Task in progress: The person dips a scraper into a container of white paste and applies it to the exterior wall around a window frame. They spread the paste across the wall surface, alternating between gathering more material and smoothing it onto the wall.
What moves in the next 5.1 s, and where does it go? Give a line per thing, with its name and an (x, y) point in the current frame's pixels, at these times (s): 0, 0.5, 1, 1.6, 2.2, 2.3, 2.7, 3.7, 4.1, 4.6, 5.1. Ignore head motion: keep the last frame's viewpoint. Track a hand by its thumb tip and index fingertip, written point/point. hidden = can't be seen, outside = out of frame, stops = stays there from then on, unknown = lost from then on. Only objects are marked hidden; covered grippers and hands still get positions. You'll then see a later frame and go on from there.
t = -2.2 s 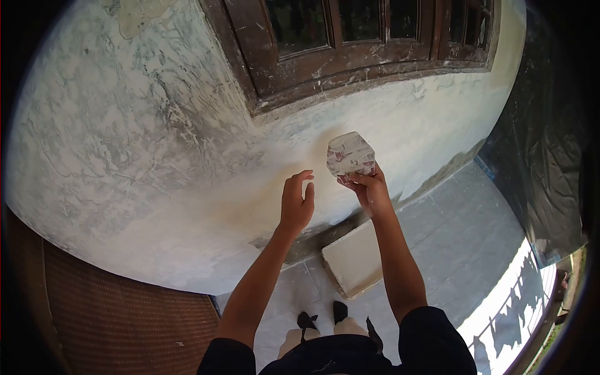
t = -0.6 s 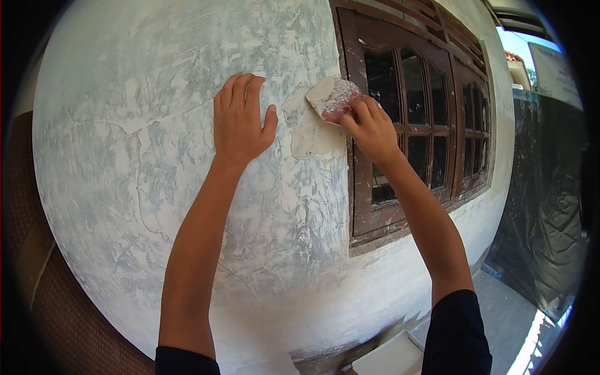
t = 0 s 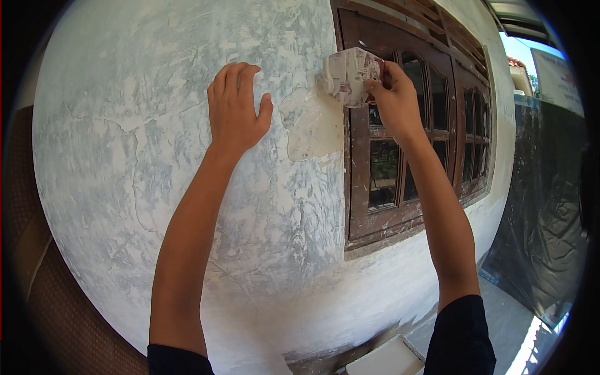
paste-covered pink plastic scraper: (353, 77) (350, 105) (338, 98) (366, 81) (356, 74) (360, 86) (352, 93) (338, 59) (338, 57) (332, 73) (341, 69)
right hand: (372, 82)/(372, 69) (361, 109)/(358, 95) (361, 91)/(354, 77) (378, 80)/(374, 67) (371, 68)/(363, 57) (374, 80)/(367, 71) (363, 84)/(355, 77) (352, 54)/(340, 36) (350, 51)/(339, 35) (344, 55)/(329, 43) (351, 56)/(335, 42)

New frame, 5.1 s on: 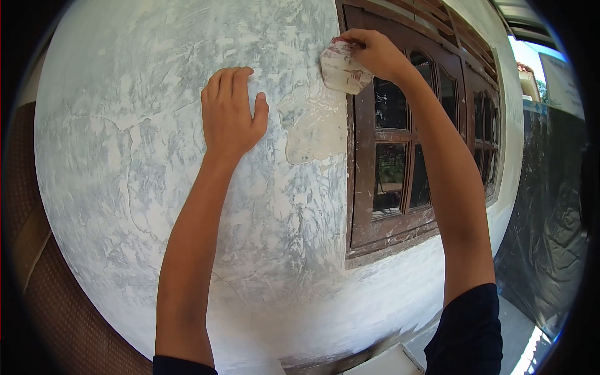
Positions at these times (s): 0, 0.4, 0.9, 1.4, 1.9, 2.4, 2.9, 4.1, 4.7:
paste-covered pink plastic scraper: (345, 67) (332, 66) (271, 133) (265, 150) (256, 181) (324, 100) (300, 114) (333, 78) (289, 109)
left hand: (256, 96)/(252, 71) (255, 95)/(251, 71) (223, 90)/(217, 70) (218, 106)/(212, 84) (225, 111)/(220, 86) (234, 115)/(229, 87) unknown
right hand: (355, 53)/(339, 38) (351, 55)/(339, 40) (284, 159)/(284, 156) (255, 189)/(255, 184) (271, 203)/(264, 190) (339, 92)/(338, 82) (325, 95)/(320, 85) (346, 74)/(342, 65) (312, 93)/(308, 83)

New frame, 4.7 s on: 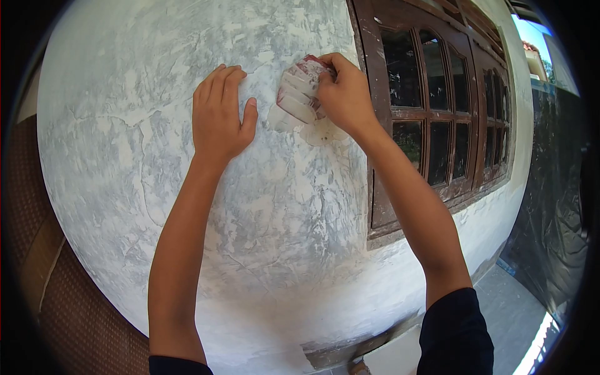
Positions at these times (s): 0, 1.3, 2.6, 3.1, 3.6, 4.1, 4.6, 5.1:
paste-covered pink plastic scraper: (305, 90) (345, 60) (385, 108) (388, 130) (388, 218) (391, 313) (394, 354) outside
right hand: (327, 73)/(323, 64) (364, 51)/(360, 41) (398, 104)/(395, 94) (408, 126)/(406, 116) (405, 215)/(404, 206) (403, 312)/(403, 307) (402, 352)/(403, 349) outside/(398, 372)

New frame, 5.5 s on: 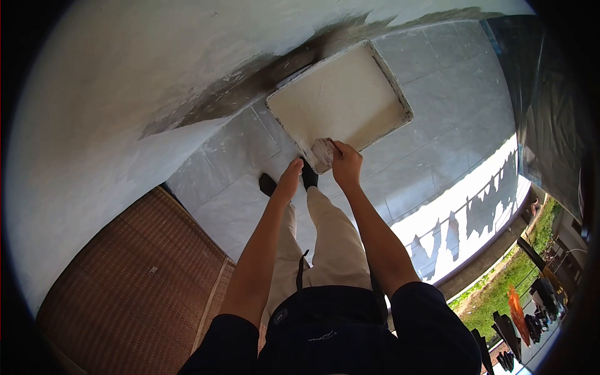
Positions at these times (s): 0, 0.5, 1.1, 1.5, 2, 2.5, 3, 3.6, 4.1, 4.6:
paste-covered pink plastic scraper: (323, 154) (323, 152) (319, 154) (323, 155) (330, 154) (331, 108) hidden hidden hidden hidden
right hand: (335, 149)/(334, 141) (335, 148)/(335, 140) (332, 147)/(331, 138) (334, 147)/(333, 138) (346, 148)/(343, 140) (351, 113)/(352, 103) unknown

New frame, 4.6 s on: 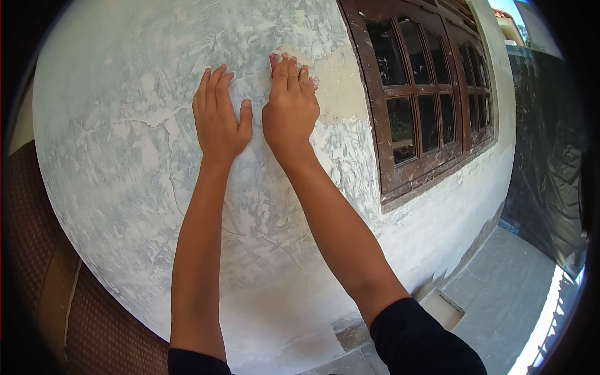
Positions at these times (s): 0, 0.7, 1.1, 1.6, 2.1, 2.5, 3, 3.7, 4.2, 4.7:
paste-covered pink plastic scraper: (293, 69) (266, 79) (318, 43) (346, 60) (315, 48) (309, 56) (325, 40) (333, 39) (304, 46) (326, 36)
left hand: (245, 100)/(233, 73) (225, 99)/(209, 75) (235, 85)/(220, 63) (255, 78)/(243, 53) (260, 81)/(250, 56) stops
right hand: (273, 86)/(285, 57) (246, 98)/(254, 76) (338, 40)/(338, 29) (361, 57)/(357, 52) (344, 44)/(343, 38) (340, 48)/(340, 37) (342, 31)/(337, 20) (344, 35)/(333, 24) (327, 29)/(318, 19) (338, 29)/(334, 18)

